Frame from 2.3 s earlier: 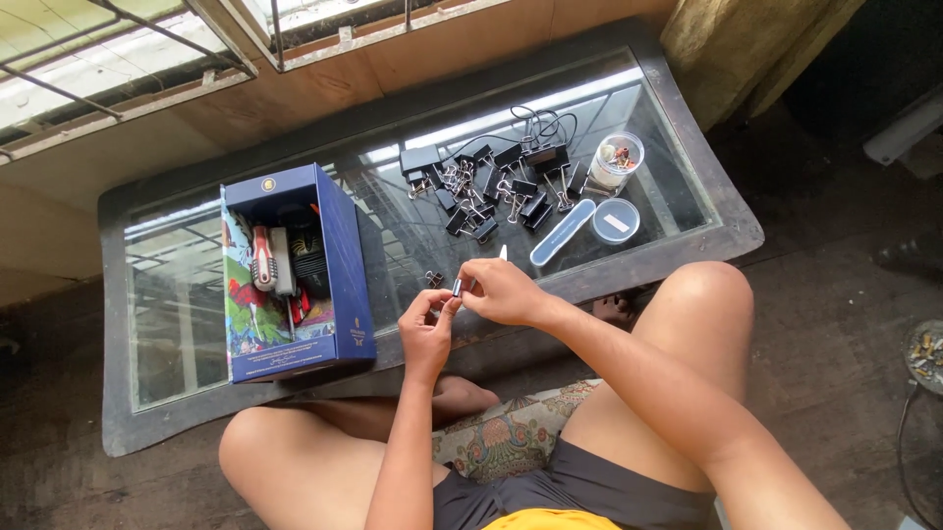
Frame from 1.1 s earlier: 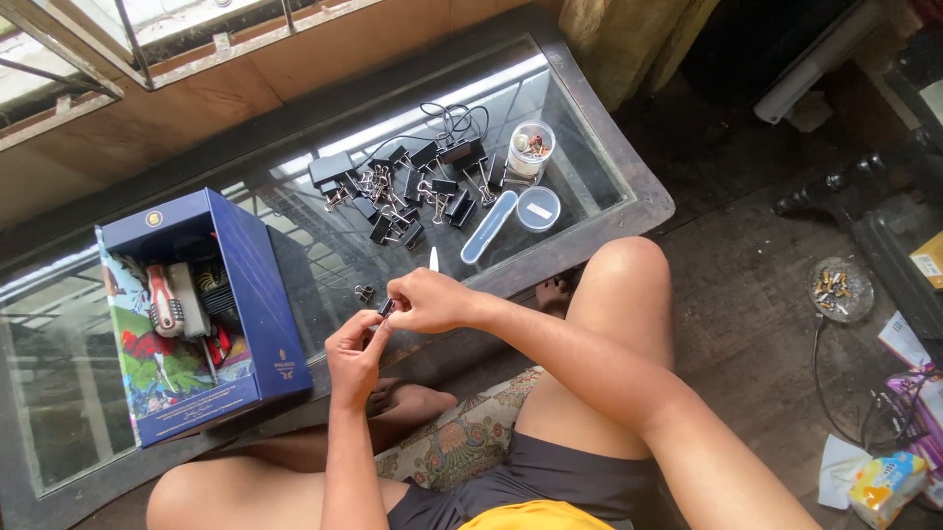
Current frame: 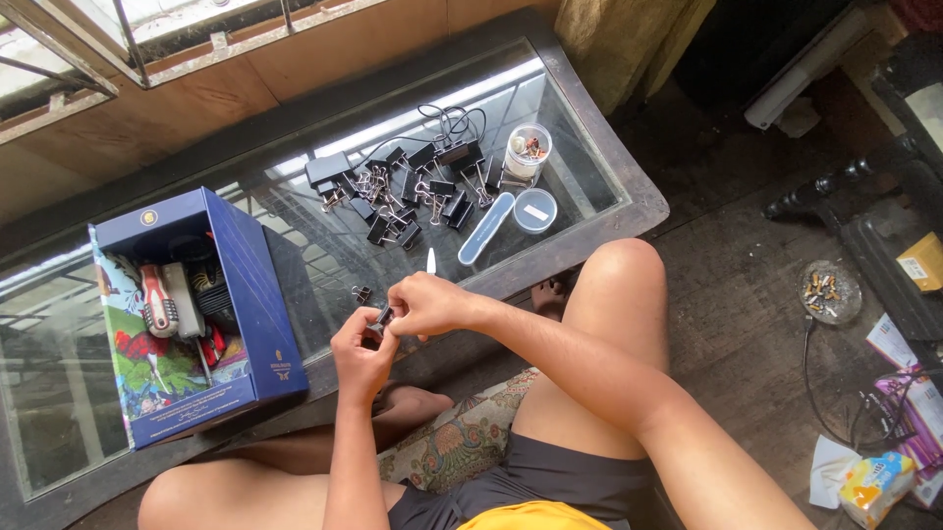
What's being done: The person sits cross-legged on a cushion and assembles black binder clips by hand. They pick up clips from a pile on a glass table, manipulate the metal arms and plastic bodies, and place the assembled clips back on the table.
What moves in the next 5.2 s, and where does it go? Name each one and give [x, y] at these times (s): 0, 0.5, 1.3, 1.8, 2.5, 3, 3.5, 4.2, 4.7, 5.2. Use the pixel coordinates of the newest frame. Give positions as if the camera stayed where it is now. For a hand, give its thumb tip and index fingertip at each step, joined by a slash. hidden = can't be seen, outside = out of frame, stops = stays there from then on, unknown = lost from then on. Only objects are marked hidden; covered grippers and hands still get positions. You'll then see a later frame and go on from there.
small black binder clip: [383, 317] [374, 310] [366, 302] [378, 307] [378, 315] [368, 305] [377, 276] [371, 275] [371, 286] [375, 293]
left hand: [395, 323]/[393, 325] [379, 320]/[383, 316] [369, 310]/[369, 306] [378, 312]/[378, 312] [375, 314]/[366, 310] [352, 305]/[346, 309] [360, 298]/[357, 298] [355, 305]/[339, 295] [366, 303]/[350, 294] [372, 308]/[357, 301]
right hand: [397, 330]/[407, 328] [389, 317]/[379, 317] [373, 299]/[368, 298] [379, 296]/[377, 290] [376, 306]/[379, 308] [369, 297]/[373, 296] [382, 289]/[379, 261] [380, 282]/[366, 266] [382, 285]/[372, 280] [388, 288]/[383, 289]

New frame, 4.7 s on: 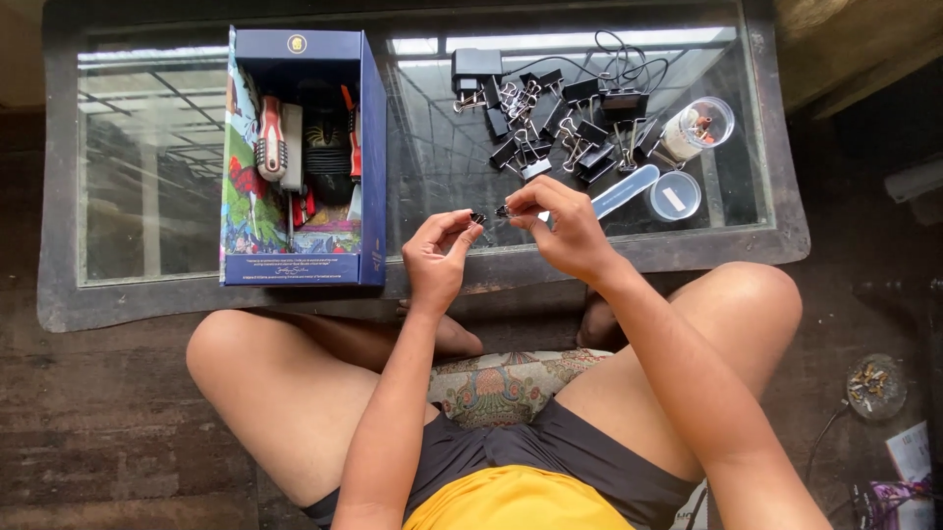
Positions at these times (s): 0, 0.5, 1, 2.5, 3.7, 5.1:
small black binder clip: [501, 212] [498, 220] [498, 223] [488, 224] [495, 233] [503, 205]
small black binder clip: [476, 218] [485, 225] [486, 225] [481, 224] [489, 232] [494, 210]
left hand: [481, 227]/[470, 210] [488, 234]/[477, 221] [487, 234]/[477, 223] [483, 232]/[474, 218] [497, 245]/[487, 216] [488, 227]/[482, 205]
right hand: [511, 215]/[506, 206] [510, 220]/[511, 219] [511, 220]/[515, 223] [496, 220]/[481, 216] [503, 239]/[498, 221] [510, 209]/[513, 193]

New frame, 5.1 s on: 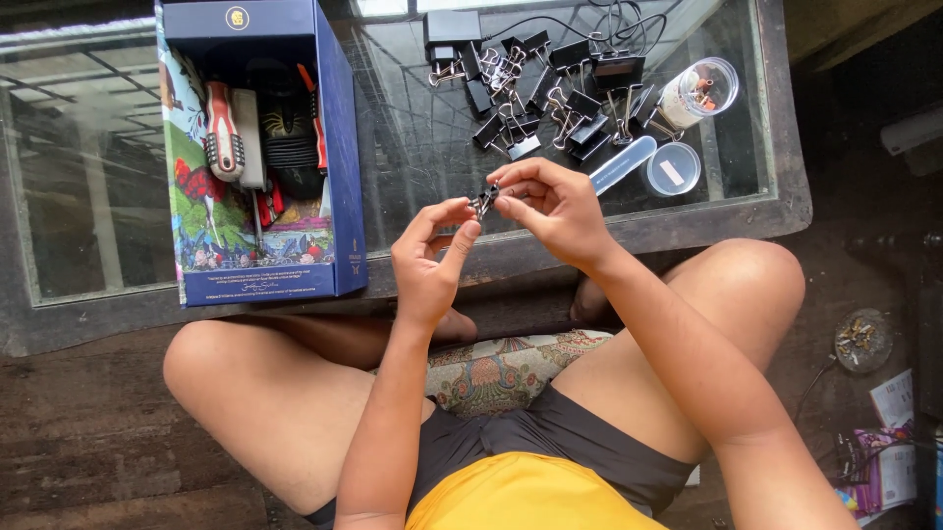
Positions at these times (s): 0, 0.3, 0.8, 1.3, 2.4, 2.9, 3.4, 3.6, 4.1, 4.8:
small black binder clip: [489, 196] [476, 187] [476, 201] [451, 202] [428, 183] [424, 183] stops
small black binder clip: [480, 202] [468, 184] [467, 195] [441, 196] [423, 174] [420, 174] stops
large black binder clip: [523, 147] [523, 147] [523, 147] [523, 147] [521, 150] [496, 172] [491, 190] [498, 183] stops
large black binder clip: [569, 54] [569, 54] [569, 54] [569, 54] [569, 54] [569, 54] [569, 54] [569, 54] [534, 46] outside
left hand: [475, 223]/[466, 197] [452, 209]/[445, 197] [438, 214]/[438, 217] [442, 216]/[426, 199] [429, 206]/[440, 191] [432, 204]/[435, 187] [427, 203]/[428, 186] [429, 204]/[433, 189] [429, 205]/[436, 193] [431, 208]/[439, 196]
right hand: [498, 199]/[499, 182] [484, 193]/[487, 191] [489, 186]/[492, 186] [477, 207]/[465, 179] [515, 169]/[526, 132] [494, 190]/[503, 161] [493, 206]/[497, 182] [504, 182]/[506, 158] [536, 49]/[536, 33] [552, 24]/outside

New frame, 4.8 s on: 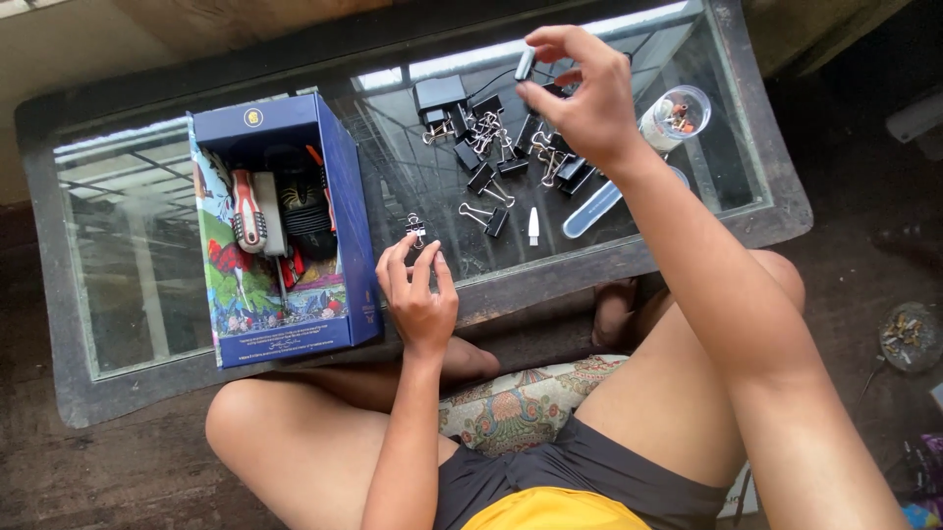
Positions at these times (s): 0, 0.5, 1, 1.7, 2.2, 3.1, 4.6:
small black binder clip: [417, 234] [466, 262] stops
large black binder clip: [526, 63] [639, 106] [659, 98] [629, 99] [625, 98] [592, 152] [593, 182]
bunch of small binder clips: [485, 130] [485, 130] [485, 130] [485, 130] [497, 119] [531, 118] [450, 238]
left hand: [432, 256]/[438, 245] [509, 150]/[508, 130] [485, 110]/[478, 86] [483, 109]/[484, 96] [504, 136]/[502, 103] [525, 106]/[526, 111] [441, 258]/[449, 250]
right hand: [518, 86]/[526, 43] [632, 129]/[657, 93] [653, 122]/[677, 81] [624, 121]/[645, 79] [620, 121]/[639, 76] [595, 168]/[584, 158] [567, 197]/[566, 183]

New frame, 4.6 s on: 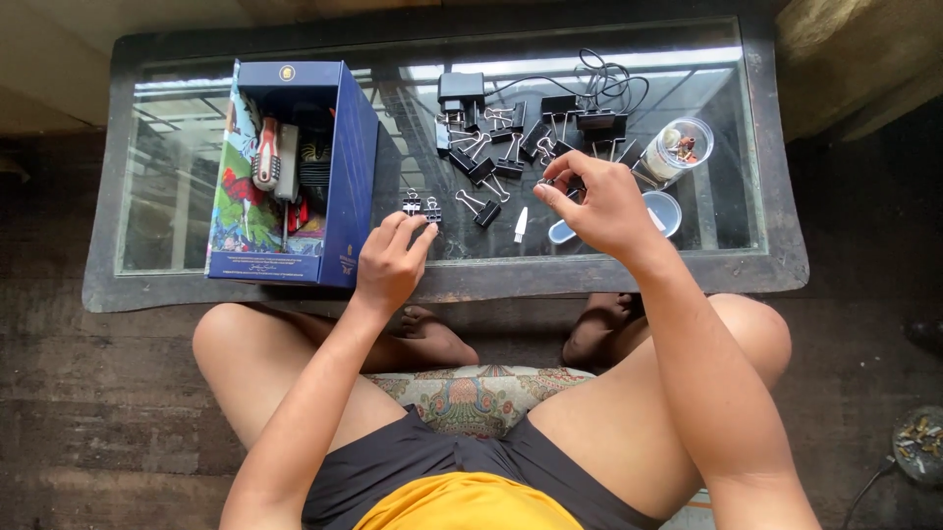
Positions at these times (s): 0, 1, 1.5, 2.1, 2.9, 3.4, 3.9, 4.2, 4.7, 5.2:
small black binder clip: [411, 199] [381, 198] stops
large black binder clip: [572, 184] [575, 181] [550, 183] [563, 166] [574, 166] [549, 176] [544, 183] [518, 204] [497, 223] [471, 230]
bunch of small binder clips: [432, 211] [404, 194] stops
medium black binder clip: [501, 134] [501, 134] [501, 134] [503, 137] [505, 141] [530, 171] [522, 181] [496, 205] [438, 249] [435, 244]
left hand: [425, 231]/[433, 225] [411, 225]/[418, 204] [486, 217]/[491, 207] [488, 134]/[499, 134] [512, 155]/[507, 142] [528, 165]/[502, 172] [530, 178]/[487, 179] [509, 206]/[466, 187] [453, 251]/[438, 246] [459, 266]/[447, 247]
right hand: [542, 192]/[545, 179] [545, 183]/[544, 167] [540, 203]/[535, 148] [543, 187]/[561, 112] [556, 189]/[565, 144] [535, 191]/[551, 128] [535, 198]/[552, 129] [513, 220]/[511, 156] [489, 242]/[484, 204] [467, 249]/[472, 216]

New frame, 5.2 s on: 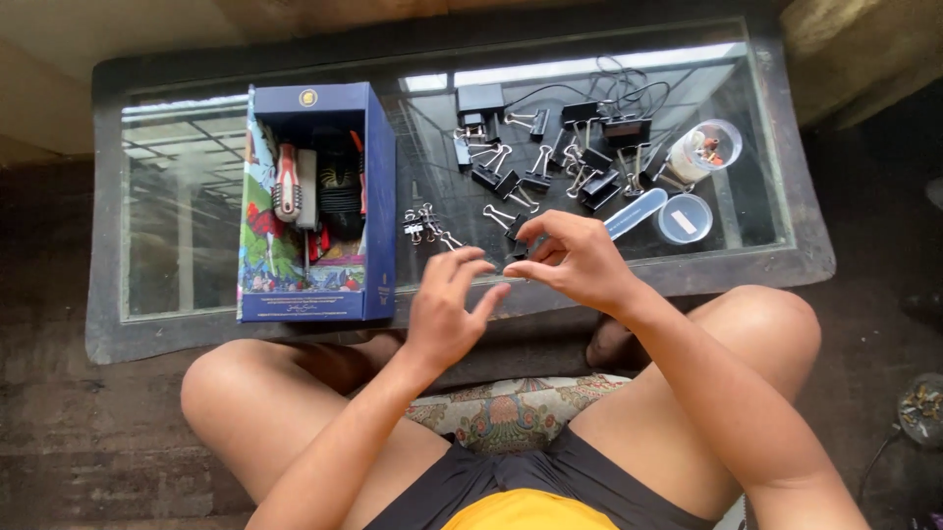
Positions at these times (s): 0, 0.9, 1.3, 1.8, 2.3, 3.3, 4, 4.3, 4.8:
large black binder clip: [517, 250] [492, 271] [508, 293] [530, 302] [526, 268] [521, 248] [522, 254] [522, 257] [513, 254]
left hand: [506, 288]/[492, 269] [502, 295]/[500, 299] [515, 321]/[516, 323] [534, 340]/[536, 337] [529, 287]/[534, 286] [524, 273]/[523, 270] [500, 259]/[511, 251] [496, 252]/[512, 247] [491, 246]/[507, 246]
right hand: [516, 270]/[518, 236] [494, 282]/[503, 265] [513, 297]/[514, 277] [534, 314]/[536, 294] [527, 276]/[532, 255] [527, 266]/[529, 256] [525, 269]/[527, 256] stops

